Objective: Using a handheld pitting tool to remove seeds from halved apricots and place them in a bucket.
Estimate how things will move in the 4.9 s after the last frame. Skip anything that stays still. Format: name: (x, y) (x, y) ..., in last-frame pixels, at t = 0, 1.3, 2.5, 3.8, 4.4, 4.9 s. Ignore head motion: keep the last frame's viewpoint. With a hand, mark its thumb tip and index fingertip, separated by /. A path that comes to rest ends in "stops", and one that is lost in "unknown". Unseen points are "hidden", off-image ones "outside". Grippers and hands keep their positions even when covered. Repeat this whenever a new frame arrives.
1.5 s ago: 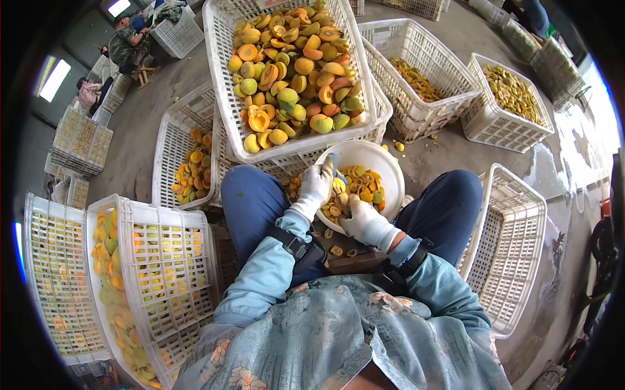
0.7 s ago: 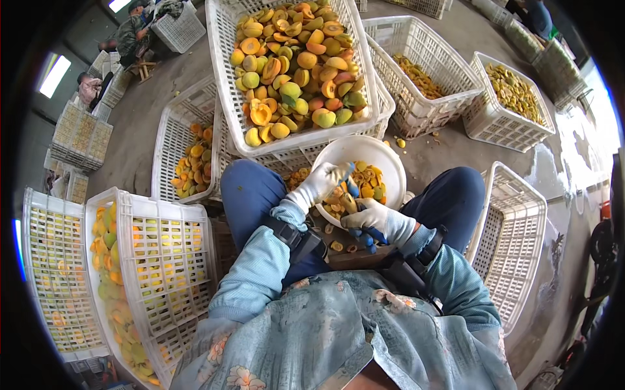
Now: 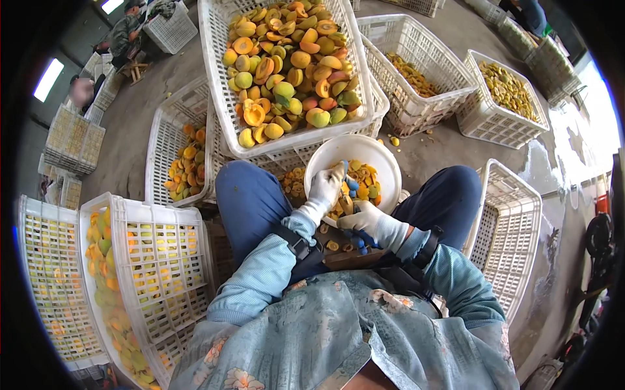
wooden-handled pitting tool: (347, 203) (346, 201) (354, 205) (346, 211) (359, 191) (340, 186)
apricot half: hidden hidden hidden (266, 71) (319, 141) (323, 175)
left hand: (345, 161)/(353, 184) (339, 146)/(357, 173) (246, 114)/(242, 89) (263, 75)/(264, 57) (311, 123)/(322, 125) (300, 152)/(332, 161)
right hand: (341, 226)/(344, 227) (345, 225)/(342, 224) (360, 214)/(364, 210) (348, 223)/(355, 214) (351, 205)/(354, 200) (336, 209)/(345, 185)

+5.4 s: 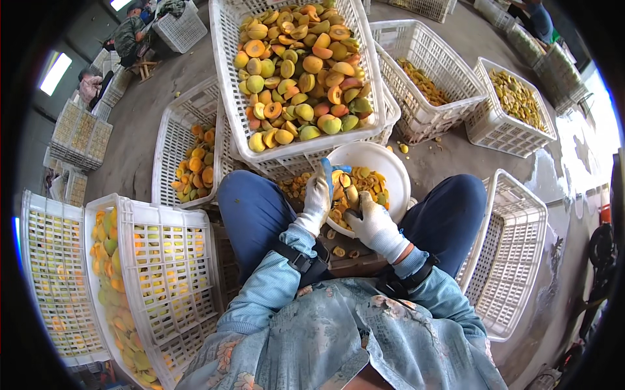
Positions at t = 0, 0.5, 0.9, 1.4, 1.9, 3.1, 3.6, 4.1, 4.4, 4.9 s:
wooden-handled pitting tool: (353, 196) (344, 199) (346, 205) (347, 213) (347, 220) (365, 191) (367, 192) (349, 190) (345, 193) (349, 201)
apricot half: (341, 180) (337, 184) (341, 187) (339, 195) (342, 203) hidden hidden hidden hidden hidden
apricot half: hidden hidden hidden hidden hidden hidden (319, 110) (330, 174) (337, 177) (341, 185)
left hand: (322, 160)/(344, 171) (314, 162)/(339, 173) (332, 159)/(351, 182) (348, 166)/(356, 192) (349, 170)/(361, 197) (289, 102)/(276, 88) (310, 94)/(322, 97) (313, 143)/(339, 164) (322, 146)/(345, 171) (330, 146)/(350, 183)
right hand: (346, 216)/(358, 200) (340, 219)/(344, 212) (339, 230)/(340, 219) (347, 232)/(346, 233) (350, 235)/(349, 240) (357, 207)/(358, 205) (357, 209)/(358, 206) (347, 212)/(358, 193) (342, 214)/(353, 198) (348, 224)/(345, 215)

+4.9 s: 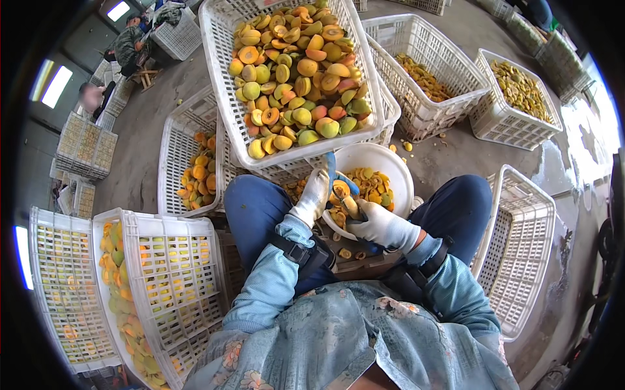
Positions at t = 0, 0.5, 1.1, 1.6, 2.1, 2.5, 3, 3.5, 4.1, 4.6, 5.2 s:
wooden-handled pitting tool: (350, 205) (352, 199) (352, 204) (350, 206) (351, 208) (360, 198) (355, 212) (353, 215) (350, 213) (358, 204) (367, 205)
apricot half: (341, 189) (344, 182) (343, 185) (343, 187) (343, 189) (347, 183) (344, 195) (347, 198) (345, 187) (269, 157) hidden
left hand: (327, 151)/(350, 186) (329, 156)/(351, 172) (324, 155)/(354, 180) (321, 156)/(356, 184) (320, 157)/(358, 183) (323, 161)/(360, 170) (341, 160)/(359, 195) (348, 162)/(360, 200) (322, 162)/(351, 172) (243, 138)/(271, 140) (336, 84)/(338, 55)
right hand: (349, 229)/(346, 219) (346, 221)/(350, 225) (347, 228)/(342, 216) (345, 232)/(340, 222) (347, 231)/(341, 219) (352, 219)/(355, 223) (352, 234)/(348, 229) (349, 233)/(349, 232) (345, 232)/(344, 228) (351, 228)/(349, 216) (363, 214)/(363, 214)

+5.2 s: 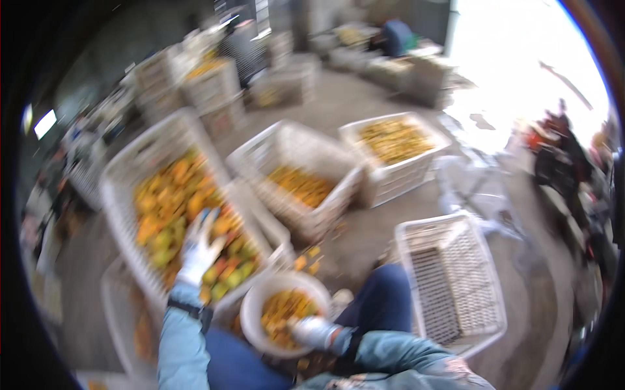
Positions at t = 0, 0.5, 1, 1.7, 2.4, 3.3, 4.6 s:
wooden-handled pitting tool: (293, 323) (271, 325) (282, 321) (278, 326) (278, 326) (270, 339) (284, 332)
apricot half: hidden (203, 260) (243, 318) (259, 316) (267, 316) (259, 324) (257, 302)
left hand: (221, 237)/(214, 211) (202, 256)/(202, 249) (232, 309)/(240, 307) (232, 310)/(261, 303) (248, 313)/(266, 303) (242, 307)/(262, 317) (236, 285)/(254, 289)
right hand: (293, 331)/(294, 330) (281, 338)/(281, 331) (276, 334)/(277, 327) (280, 344)/(286, 327) (277, 342)/(277, 337) (277, 357)/(276, 356) (292, 361)/(289, 355)

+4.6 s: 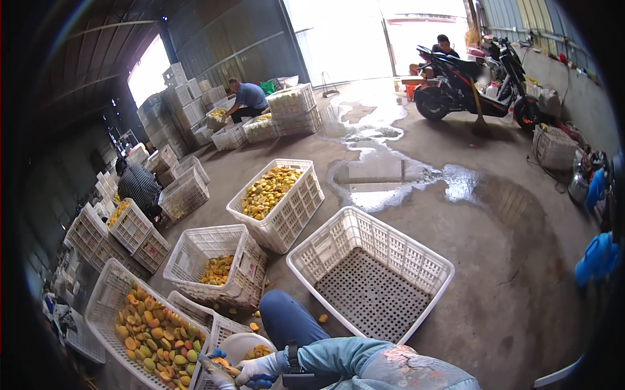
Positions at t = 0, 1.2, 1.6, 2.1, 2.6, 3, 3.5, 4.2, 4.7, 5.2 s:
wooden-handled pitting tool: (230, 370) (237, 357) (229, 354) (241, 366) (236, 367) (227, 367) (224, 368) (230, 371) (230, 378) (235, 377)
apricot half: (221, 363) (195, 370) (178, 388) hidden hidden hidden hidden hidden hidden hidden
apricot half: hidden hidden hidden hidden (172, 346) (196, 368) (212, 364) (216, 365) (216, 372) (222, 370)
left hand: (197, 355)/(215, 354) (166, 368)/(193, 358) (151, 388)/(173, 377) (157, 361)/(148, 355) (177, 344)/(167, 345) (182, 365)/(189, 356) (193, 365)/(208, 356) (196, 363)/(213, 357) (192, 370)/(214, 363) (196, 365)/(218, 361)
right hand: (250, 389)/(247, 387) (238, 367)/(243, 368) (233, 364)/(239, 364) (246, 377)/(250, 371) (240, 377)/(243, 371) (230, 378)/(231, 369) (230, 378)/(234, 371) (239, 383)/(239, 374) (242, 389)/(240, 384) outside/(243, 388)

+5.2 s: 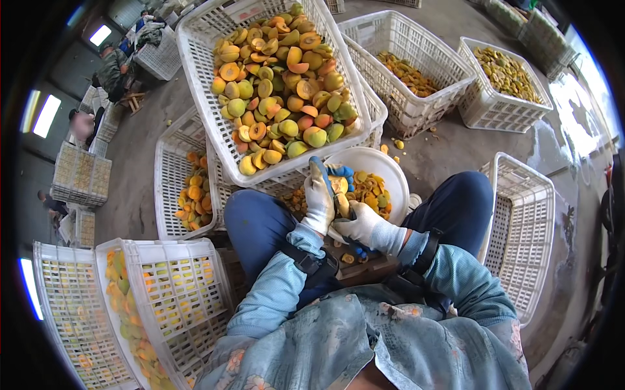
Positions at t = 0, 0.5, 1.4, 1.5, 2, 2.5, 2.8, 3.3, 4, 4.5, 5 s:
wooden-handled pitting tool: (343, 204) (344, 208) (359, 203) (353, 203) (361, 211) (344, 194) (341, 192) (341, 192) (335, 201) stops
apricot half: (338, 185) (342, 191) (217, 170) hidden hidden hidden hidden hidden hidden hidden hidden
apricot half: hidden hidden hidden hidden (302, 149) (306, 164) (326, 175) (333, 176) (330, 185) stops
left hand: (311, 155)/(341, 170) (316, 156)/(347, 179) (206, 152)/(212, 147) (203, 159)/(188, 145) (312, 149)/(296, 136) (283, 142)/(321, 153) (302, 158)/(336, 164) (311, 161)/(338, 169) (322, 156)/(333, 177) (331, 166)/(338, 173) (323, 161)/(339, 175)
right hand: (335, 226)/(335, 221) (336, 227)/(339, 226) (367, 217)/(373, 211) (367, 220)/(371, 213) (367, 227)/(374, 219) (337, 214)/(343, 203) (334, 208)/(344, 202) (340, 215)/(350, 204) (336, 221)/(346, 210) (333, 231)/(333, 229) (337, 227)/(335, 230)

